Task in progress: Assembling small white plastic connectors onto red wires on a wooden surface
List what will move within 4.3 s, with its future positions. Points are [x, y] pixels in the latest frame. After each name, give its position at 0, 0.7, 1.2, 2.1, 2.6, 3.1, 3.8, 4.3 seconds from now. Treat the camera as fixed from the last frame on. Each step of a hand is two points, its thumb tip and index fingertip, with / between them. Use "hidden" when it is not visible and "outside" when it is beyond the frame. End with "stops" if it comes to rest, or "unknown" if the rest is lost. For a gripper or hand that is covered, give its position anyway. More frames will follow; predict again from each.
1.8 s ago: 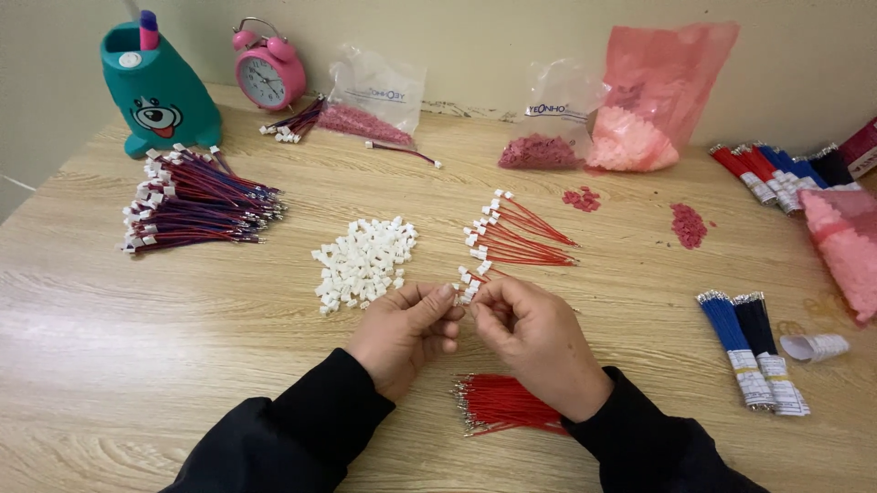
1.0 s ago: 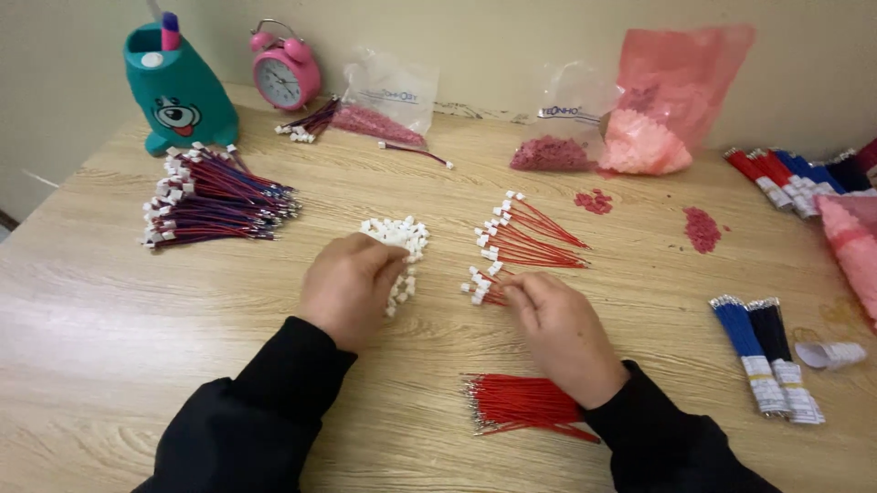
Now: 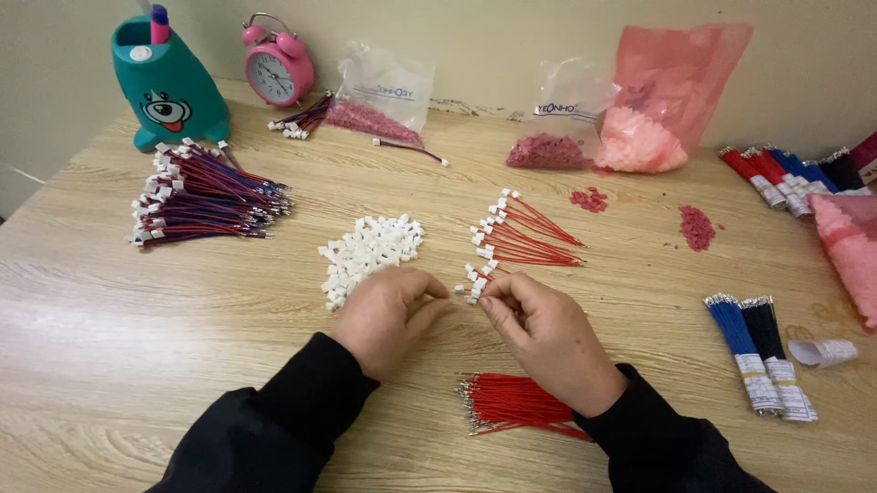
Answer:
small bunch of red wires: hidden hidden hidden hidden hidden hidden [494, 371] [506, 319]
single red wire: [482, 300] [477, 300] [476, 304] [477, 303] [476, 304] [493, 297] [503, 328] hidden
white plastic connector: hidden [459, 296] [458, 299] [472, 301] [467, 295] [462, 289] [474, 328] [476, 322]
left hand: [448, 303]/[445, 306] [456, 304]/[464, 291] [457, 304]/[464, 294] [464, 306]/[474, 297] [467, 306]/[477, 299] [448, 299]/[455, 278] [463, 313]/[474, 292] [473, 334]/[462, 323]
right hand: [486, 303]/[482, 302] [484, 303]/[479, 301] [483, 306]/[480, 307] [488, 310]/[488, 314] [482, 311]/[487, 320] [501, 284]/[495, 283] [503, 384]/[514, 374] [514, 330]/[512, 346]

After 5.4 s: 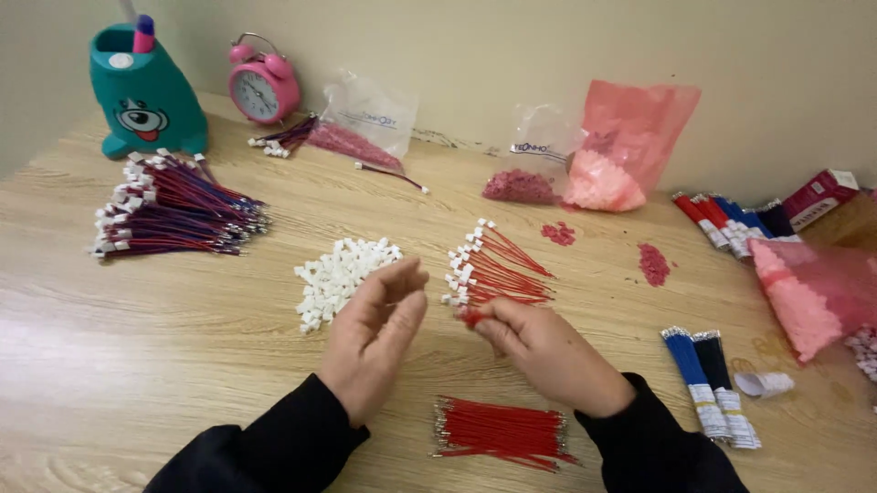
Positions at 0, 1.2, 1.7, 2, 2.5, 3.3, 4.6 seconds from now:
left hand: [417, 302]/[422, 263] [400, 312]/[393, 310] [445, 331]/[449, 323] [442, 329]/[443, 336] [434, 318]/[442, 309] [433, 315]/[445, 315] [443, 326]/[447, 333]
right hand: [476, 324]/[462, 330] [466, 328]/[476, 341] [458, 331]/[467, 347] [456, 333]/[462, 344] [465, 331]/[459, 320] [469, 332]/[461, 327] [456, 339]/[454, 344]

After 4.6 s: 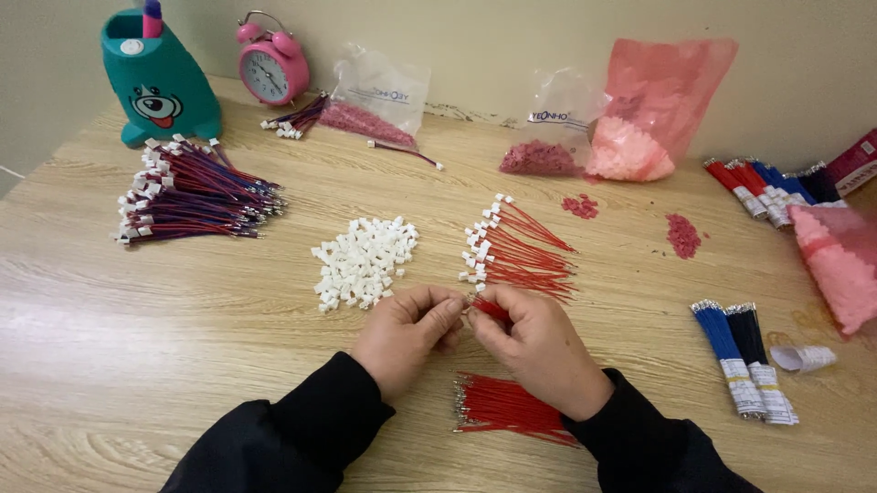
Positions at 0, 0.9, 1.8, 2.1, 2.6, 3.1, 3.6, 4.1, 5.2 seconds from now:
small bunch of red wires: [489, 308] [516, 267] [548, 246] [582, 229] [503, 291] [514, 288] stops
left hand: [460, 304]/[464, 311] [400, 302]/[391, 297] [491, 311]/[487, 309] [490, 302]/[486, 298] [480, 298]/[483, 288] [476, 296]/[480, 291] [464, 301]/[473, 286] [463, 295]/[470, 281] [463, 292]/[471, 284]
right hand: [473, 317]/[472, 322] [512, 273]/[500, 287] [540, 252]/[519, 258] [570, 232]/[548, 242] [491, 296]/[490, 308] [488, 296]/[486, 295] [495, 300]/[489, 290] [493, 296]/[485, 291] [495, 303]/[496, 301]

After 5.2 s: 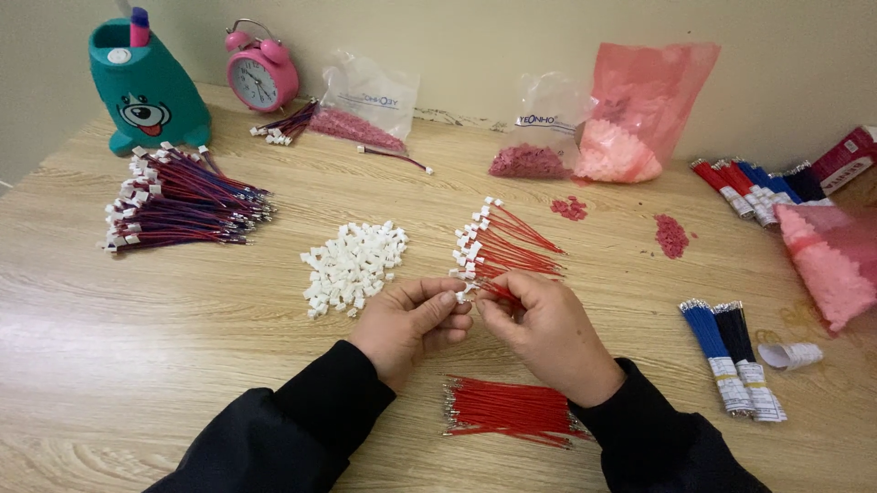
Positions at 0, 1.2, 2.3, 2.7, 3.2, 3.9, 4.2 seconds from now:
small bunch of red wires: [500, 292] [503, 275] [489, 302] [494, 299] [493, 298] [485, 301] [494, 283]
white plastic connector: hidden [381, 321] [431, 306] [449, 300] [455, 304] [460, 305] hidden
left hand: [452, 295]/[460, 288] [375, 328]/[386, 316] [451, 313]/[455, 302] [443, 303]/[453, 290] [449, 308]/[457, 294] stops
right hand: [483, 306]/[485, 304] [495, 273]/[486, 280] [469, 314]/[464, 307] [474, 307]/[467, 308] [473, 308]/[469, 309] [467, 310]/[464, 318] [487, 296]/[481, 296]

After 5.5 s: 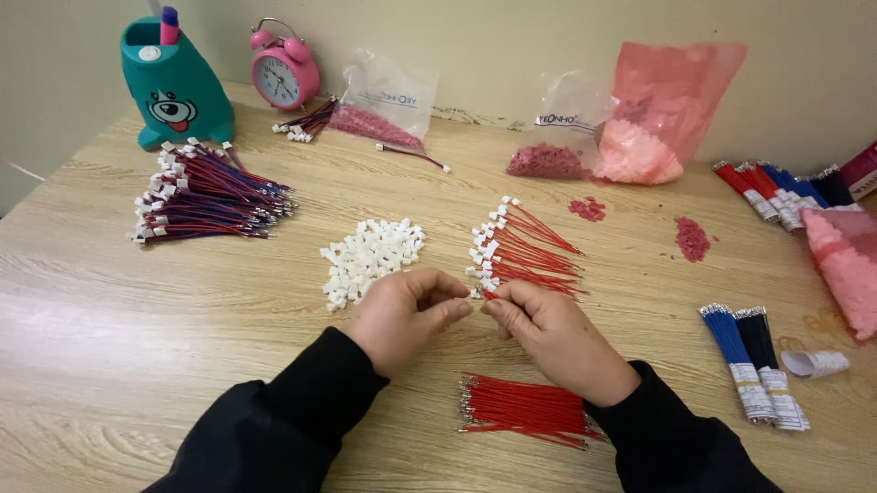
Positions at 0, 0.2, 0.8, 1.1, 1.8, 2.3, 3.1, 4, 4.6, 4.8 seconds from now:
small bunch of red wires: [491, 294] [485, 301] [485, 301] [492, 296] [501, 298] [500, 301] [501, 303] [508, 286] [510, 270] [502, 280]
left hand: [466, 311]/[465, 297] [473, 310]/[472, 300] [473, 308]/[471, 304] [468, 307]/[469, 306] [462, 284]/[472, 292] [459, 283]/[470, 289] [467, 293]/[469, 295] [410, 259]/[410, 238] [399, 291]/[397, 281] [401, 292]/[397, 283]
right hand: [492, 302]/[488, 320] [485, 306]/[482, 323] [482, 308]/[480, 323] [485, 308]/[482, 314] [488, 309]/[481, 310] [491, 312]/[483, 315] [492, 310]/[504, 326] [504, 298]/[501, 309] [509, 279]/[503, 287] [500, 286]/[495, 298]

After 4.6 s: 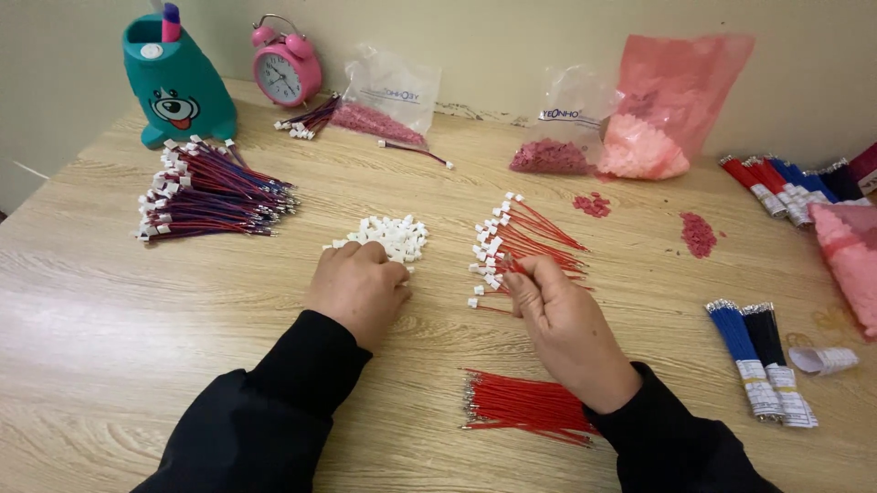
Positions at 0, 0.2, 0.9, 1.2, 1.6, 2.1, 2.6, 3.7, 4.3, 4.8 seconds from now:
small bunch of red wires: [515, 267] [507, 277] [502, 296] [508, 293] [515, 291] [514, 291] [514, 293] [504, 302] [513, 283] [518, 274]
left hand: [403, 288]/[401, 278] [405, 289]/[402, 280] [480, 304]/[483, 292] [478, 305]/[479, 294] [468, 292]/[474, 284] [462, 289]/[472, 278] [466, 289]/[472, 285] [470, 300]/[473, 290] [403, 263]/[406, 253] [407, 288]/[405, 273]
right hand: [514, 276]/[508, 284] [505, 283]/[500, 295] [492, 306]/[487, 309] [490, 297]/[483, 302] [495, 302]/[491, 296] [493, 302]/[484, 300] [493, 305]/[489, 300] [492, 310]/[494, 308] [510, 290]/[503, 291] [509, 282]/[492, 282]

